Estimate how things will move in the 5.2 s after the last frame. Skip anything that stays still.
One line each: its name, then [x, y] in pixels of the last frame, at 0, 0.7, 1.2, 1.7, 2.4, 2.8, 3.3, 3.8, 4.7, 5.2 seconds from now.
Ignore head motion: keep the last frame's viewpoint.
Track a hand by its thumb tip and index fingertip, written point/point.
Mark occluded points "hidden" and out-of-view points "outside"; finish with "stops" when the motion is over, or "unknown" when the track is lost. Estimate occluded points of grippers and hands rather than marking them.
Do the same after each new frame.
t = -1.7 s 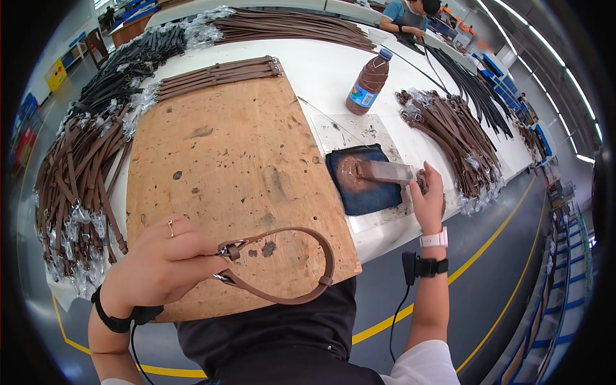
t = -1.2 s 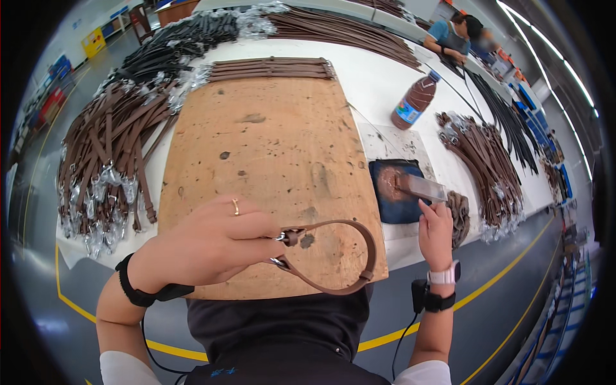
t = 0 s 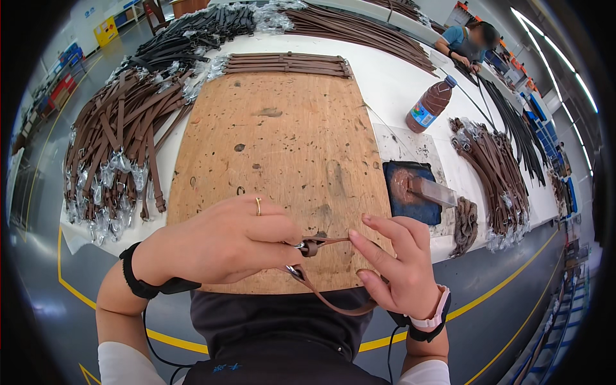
brown leather strap with metal clasps: [372, 304] [390, 270] [390, 283] [382, 303] [387, 287] [384, 300] [383, 301] [379, 272] [385, 226] [376, 212]
left hand: [269, 266]/[296, 261] [268, 262]/[291, 257] [276, 267]/[299, 266] [281, 277]/[303, 271] [275, 273]/[296, 268] [281, 277]/[303, 271] [282, 279]/[302, 272] [259, 263]/[281, 259] [274, 242]/[290, 229] [282, 245]/[293, 233]
right hand: [364, 273]/[354, 236] [434, 230]/[434, 216] [376, 259]/[403, 191] [342, 262]/[368, 182] [373, 254]/[398, 187] [360, 259]/[385, 187] [354, 256]/[377, 184] [422, 224]/[441, 190] [437, 220]/[436, 215] [349, 284]/[352, 245]

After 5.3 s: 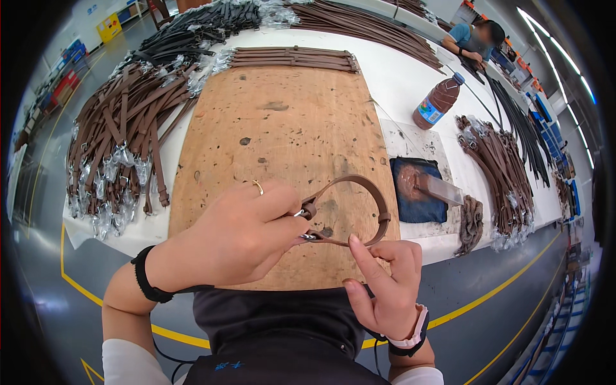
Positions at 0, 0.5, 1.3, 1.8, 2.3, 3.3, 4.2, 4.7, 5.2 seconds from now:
brown leather strap with metal clasps: [383, 207] [376, 202] [375, 199] [378, 203] [391, 243] [431, 211] [426, 206] [425, 220] [412, 265]
left hand: [290, 242]/[296, 231] [288, 243]/[297, 230] [271, 237]/[283, 224] [278, 236]/[285, 224] [284, 259]/[290, 249] [294, 240]/[310, 221] [297, 248]/[302, 230] [293, 243]/[298, 231] [281, 250]/[290, 240]
right hand: [346, 282]/[350, 241] [338, 277]/[345, 237] [429, 226]/[437, 210] [432, 218]/[433, 215] [381, 256]/[382, 229] [440, 217]/[421, 219] [435, 216]/[417, 218] [423, 232]/[403, 228] [449, 209]/[465, 188]

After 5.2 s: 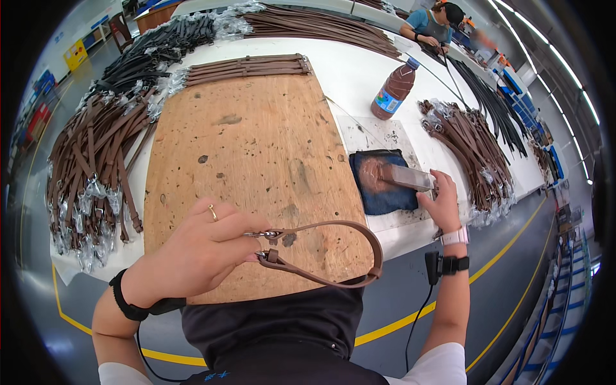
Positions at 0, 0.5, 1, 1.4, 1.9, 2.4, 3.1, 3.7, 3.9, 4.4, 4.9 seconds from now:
brown leather strap with metal clasps: [377, 258] [380, 256] [377, 262] [378, 273] [375, 275] [369, 277] [356, 225] [362, 215] [356, 213] [362, 217] [359, 218]
clear plastic edge-paint applicator box: [408, 177] [410, 178] [432, 181] [386, 232] [369, 238] [379, 240] [399, 249] [371, 262] [378, 262] [371, 254] [371, 251]
left hand: [245, 261]/[250, 250] [245, 260]/[253, 250] [257, 265]/[258, 255] [264, 275]/[266, 263] [266, 278]/[267, 264] [260, 277]/[267, 266] [258, 271]/[263, 255] [259, 262]/[264, 246] [255, 259]/[262, 243] [257, 261]/[267, 246] [255, 260]/[267, 247]
right hand: [419, 195]/[433, 172] [416, 190]/[428, 172] [453, 192]/[454, 172] [425, 257]/[433, 192] [404, 266]/[426, 202] [417, 258]/[427, 196] [438, 277]/[449, 209] [401, 293]/[434, 231] [405, 293]/[439, 232] [406, 278]/[429, 217] [406, 273]/[425, 214]

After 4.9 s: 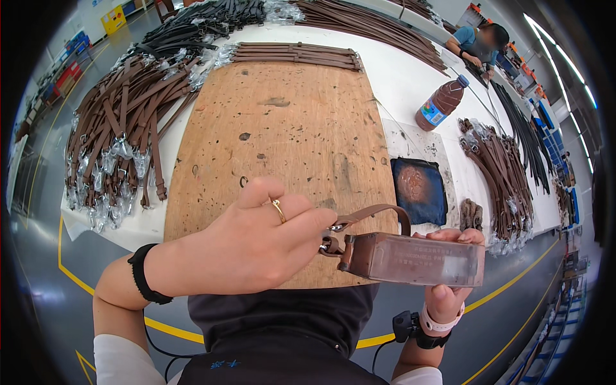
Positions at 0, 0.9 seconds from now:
brown leather strap with metal clasps: [404, 224] [417, 218]
clear plastic edge-paint applicator box: [413, 260] [462, 199]
left hand: [290, 250]/[307, 238] [274, 236]/[292, 225]
right hand: [439, 287]/[461, 233] [476, 210]/[483, 194]

